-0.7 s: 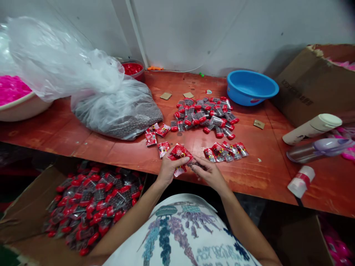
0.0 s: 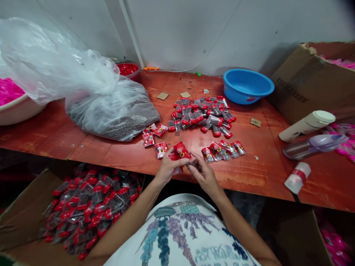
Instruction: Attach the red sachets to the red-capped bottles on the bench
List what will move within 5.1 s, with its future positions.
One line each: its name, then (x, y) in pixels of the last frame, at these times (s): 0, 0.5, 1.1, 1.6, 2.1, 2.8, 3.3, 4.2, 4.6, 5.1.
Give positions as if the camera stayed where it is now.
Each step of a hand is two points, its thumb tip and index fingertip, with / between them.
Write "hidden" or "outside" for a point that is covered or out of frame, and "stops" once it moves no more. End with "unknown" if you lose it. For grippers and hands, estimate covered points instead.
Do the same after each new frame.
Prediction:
left hand: (189, 160)/(183, 149) (190, 158)/(182, 150) (189, 159)/(182, 150) (187, 158)/(180, 143) (187, 159)/(180, 143) (189, 152)/(185, 151) (186, 152)/(181, 151) (193, 162)/(184, 152) stops
right hand: (192, 167)/(191, 154) (192, 166)/(193, 156) (192, 165)/(192, 159) (193, 167)/(192, 161) (194, 165)/(192, 162) (196, 162)/(194, 160) (195, 162)/(192, 162) (193, 167)/(194, 163) (196, 164)/(196, 162) (192, 170)/(194, 157)

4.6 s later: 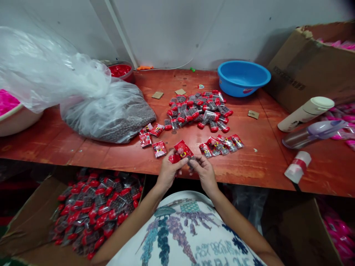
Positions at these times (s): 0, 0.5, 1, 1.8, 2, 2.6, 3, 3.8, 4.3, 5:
stack of red sachets: (177, 155) (177, 155) (178, 156) (194, 153) (199, 149) (244, 180) (253, 199) (189, 154) (170, 149) (170, 149)
red-capped bottle: (189, 157) (188, 157) (191, 158) (203, 156) (207, 158) hidden hidden hidden hidden hidden
bunch of bottles in red sachets: (221, 145) (221, 145) (221, 145) (223, 143) (219, 143) (260, 182) (260, 203) hidden hidden hidden
left hand: (187, 159)/(183, 152) (190, 160)/(183, 151) (188, 157)/(186, 152) (204, 154)/(194, 142) (211, 155)/(194, 136) (250, 196)/(251, 172) (260, 216)/(260, 204) (196, 153)/(195, 148) (176, 145)/(173, 144) (177, 143)/(173, 145)
right hand: (192, 161)/(192, 158) (189, 167)/(189, 154) (193, 165)/(193, 159) (224, 153)/(229, 142) (221, 145)/(226, 131) (253, 184)/(253, 170) (262, 207)/(259, 202) (199, 157)/(196, 159) (185, 142)/(181, 141) (199, 144)/(200, 136)

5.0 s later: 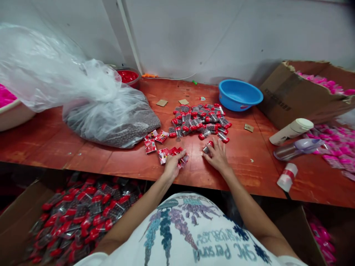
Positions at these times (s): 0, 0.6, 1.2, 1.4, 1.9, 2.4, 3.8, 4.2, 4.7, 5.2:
red-capped bottle: hidden hidden (191, 157) (194, 157) (193, 158) (195, 160) (193, 161) (194, 162) (195, 162) (197, 164)
left hand: (186, 151)/(181, 152) (186, 153)/(183, 151) (180, 149)/(178, 149) (182, 149)/(180, 149) (184, 151)/(181, 149) (187, 152)/(182, 150) (187, 156)/(184, 154) (191, 160)/(186, 155) (192, 162)/(187, 157) (191, 160)/(186, 154)
right hand: (204, 153)/(205, 146) (204, 150)/(208, 146) (192, 164)/(191, 151) (194, 162)/(193, 149) (194, 162)/(192, 152) (195, 164)/(192, 156) (197, 163)/(194, 157) (194, 165)/(192, 158) (195, 166)/(192, 161) (195, 167)/(194, 163)

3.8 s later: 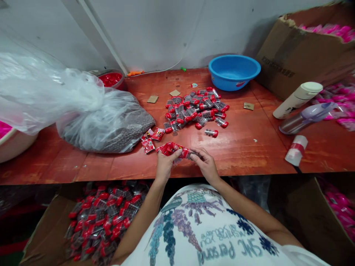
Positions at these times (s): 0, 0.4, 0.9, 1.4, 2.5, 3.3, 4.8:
stack of red sachets: (169, 150) (175, 149) (177, 150) (177, 150) (178, 150) (177, 151) (180, 154)
left hand: (182, 150)/(179, 149) (186, 154)/(181, 150) (187, 156)/(183, 151) (186, 154)/(180, 148) (189, 155)/(183, 150) (189, 156)/(183, 153) (192, 156)/(187, 152)
right hand: (193, 156)/(190, 149) (190, 158)/(189, 151) (192, 158)/(189, 154) (192, 159)/(191, 155) (195, 157)/(192, 154) (194, 159)/(191, 157) (194, 162)/(194, 149)

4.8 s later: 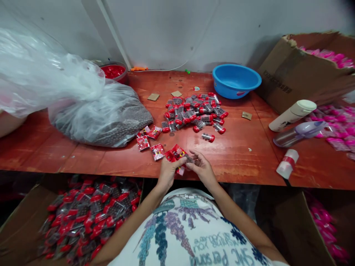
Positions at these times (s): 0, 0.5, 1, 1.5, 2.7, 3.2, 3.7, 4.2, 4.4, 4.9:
stack of red sachets: (174, 155) (174, 155) (175, 156) (173, 156) (176, 159) (175, 157) (177, 159) (179, 158) (174, 157) (183, 157)
red-capped bottle: (187, 157) (187, 158) (189, 157) (187, 157) (187, 158) (186, 157) (187, 159) (191, 157) (206, 155) (215, 153)
left hand: (186, 158)/(182, 153) (186, 158)/(181, 155) (187, 161)/(184, 156) (183, 158)/(177, 149) (187, 162)/(184, 157) (186, 160)/(182, 154) (187, 161)/(185, 158) (187, 157)/(184, 154) (182, 153)/(178, 149) (193, 159)/(191, 156)
right hand: (187, 164)/(189, 151) (188, 164)/(189, 154) (188, 163)/(191, 156) (189, 166)/(188, 155) (188, 166)/(189, 155) (189, 166)/(188, 154) (189, 165)/(188, 157) (194, 162)/(194, 155) (211, 158)/(211, 152) (192, 165)/(192, 157)

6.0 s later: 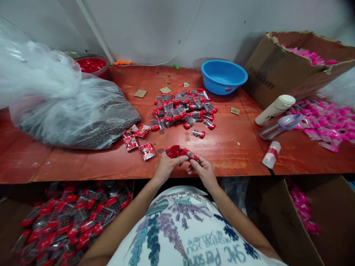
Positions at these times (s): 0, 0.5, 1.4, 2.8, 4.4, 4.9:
stack of red sachets: (173, 152) (172, 152) (174, 152) (177, 154) (162, 149) (157, 151)
red-capped bottle: (191, 155) (187, 157) (185, 158) (186, 155) (215, 147) (215, 147)
red-capped bottle: (199, 134) (199, 134) (199, 134) (199, 134) (196, 134) (179, 150)
left hand: (187, 156)/(184, 151) (186, 156)/(184, 149) (188, 158)/(181, 145) (190, 159)/(185, 163) (168, 147)/(164, 146) (162, 145)/(160, 144)
right hand: (191, 162)/(188, 157) (192, 162)/(188, 158) (186, 169)/(187, 159) (189, 166)/(194, 151) (192, 133)/(194, 132) (179, 154)/(179, 144)

